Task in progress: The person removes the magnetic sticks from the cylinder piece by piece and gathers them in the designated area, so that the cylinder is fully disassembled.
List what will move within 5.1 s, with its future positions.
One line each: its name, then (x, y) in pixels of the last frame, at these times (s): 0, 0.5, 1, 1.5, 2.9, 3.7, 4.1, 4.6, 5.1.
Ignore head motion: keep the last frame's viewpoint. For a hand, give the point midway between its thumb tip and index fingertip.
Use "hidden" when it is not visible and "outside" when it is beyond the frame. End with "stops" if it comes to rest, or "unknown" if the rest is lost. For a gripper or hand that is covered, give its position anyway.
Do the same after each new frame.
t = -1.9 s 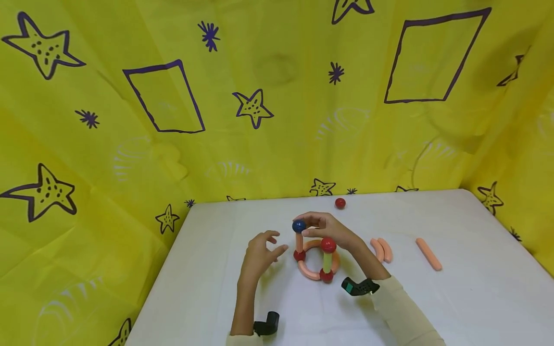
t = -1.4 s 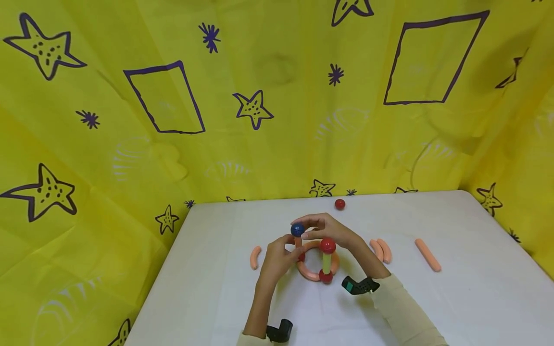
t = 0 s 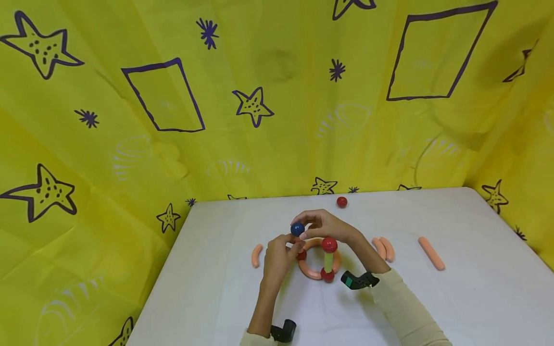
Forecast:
blue magnetic ball: (297, 229) (297, 224) (303, 219) (332, 208) (353, 204) stops
left hand: (307, 244) (307, 244) (307, 243) (308, 243) (307, 242) (304, 241) (298, 252) (313, 267) (330, 258)
right hand: (301, 232) (301, 228) (307, 220) (335, 209) (357, 205) (362, 199) (351, 200) (334, 230) (330, 248)

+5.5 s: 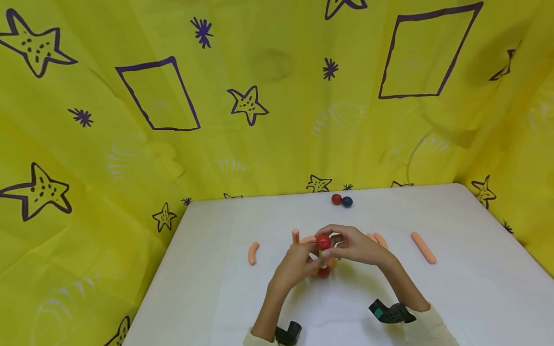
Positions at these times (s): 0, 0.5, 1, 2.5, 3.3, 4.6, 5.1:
red magnetic ball: (323, 241) (322, 244) (322, 247) (329, 234) (358, 209) (359, 204) (359, 203)
left hand: (334, 257) (331, 260) (330, 262) (329, 268) stops
right hand: (324, 248) (324, 250) (323, 252) (329, 237) (361, 209) (364, 204) (366, 203)

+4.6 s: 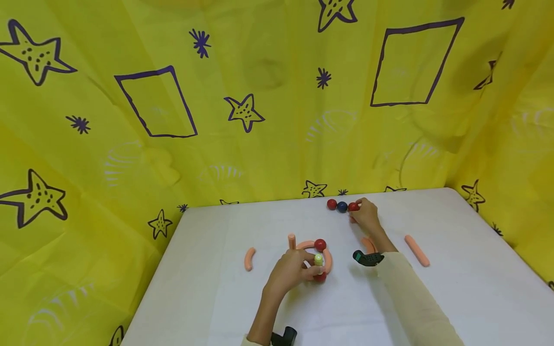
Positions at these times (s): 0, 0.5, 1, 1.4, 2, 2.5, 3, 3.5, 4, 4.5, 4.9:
straight lime-green magnetic stick: (319, 262) (320, 262) (320, 262) (319, 262) (319, 261) (319, 261) (321, 261) (324, 261) (329, 262) (332, 261) (333, 257)
right hand: (358, 208) (361, 208) (364, 200) (338, 220) (323, 253) (320, 263) (325, 271) (326, 270) (329, 268) stops

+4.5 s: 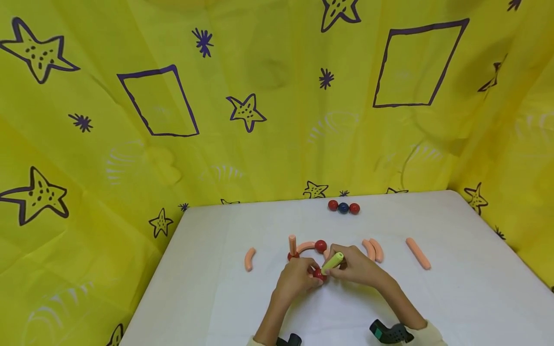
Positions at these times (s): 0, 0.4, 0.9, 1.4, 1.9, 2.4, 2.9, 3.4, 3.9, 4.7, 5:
straight lime-green magnetic stick: (332, 262) (333, 259) (338, 245) (351, 240) (391, 229) (427, 237) (428, 252) (421, 246) stops
left hand: (324, 278) (324, 278) (324, 279) (325, 278) (325, 278) (325, 278) (325, 278) (325, 278) (325, 278) (326, 275) (330, 265)
right hand: (331, 269) (331, 266) (340, 247) (351, 236) (393, 221) (430, 228) (433, 241) (428, 243) (430, 241) (411, 222) (379, 222)

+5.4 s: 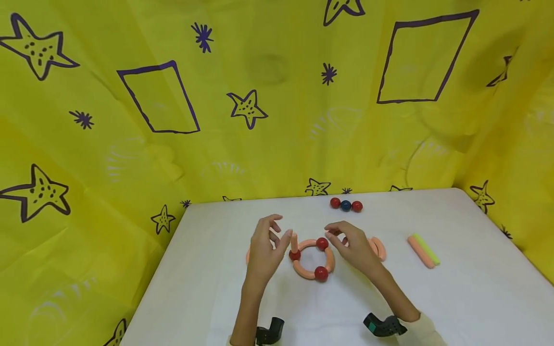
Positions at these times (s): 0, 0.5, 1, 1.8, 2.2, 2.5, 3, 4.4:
straight peach magnetic stick: (294, 242) (294, 242) (295, 242) (303, 240) (305, 239) (306, 237) (317, 230) (427, 233)
left hand: (293, 227) (289, 244) (297, 255) stops
right hand: (330, 233) (299, 240) (296, 244) (306, 244) (307, 241) (308, 240) (320, 232) (429, 230)

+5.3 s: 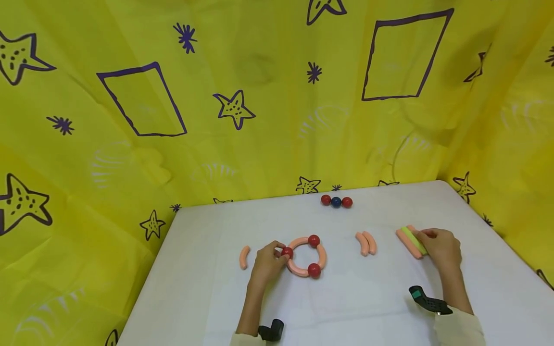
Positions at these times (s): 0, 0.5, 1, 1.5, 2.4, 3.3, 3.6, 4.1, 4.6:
left hand: (292, 254) (290, 254) (290, 253) (290, 253) (310, 271) (312, 271) (308, 273) (306, 264) (293, 263)
right hand: (426, 235) (427, 234) (422, 217) (349, 231) (316, 271) (317, 269) (321, 268) (320, 261) (320, 239)

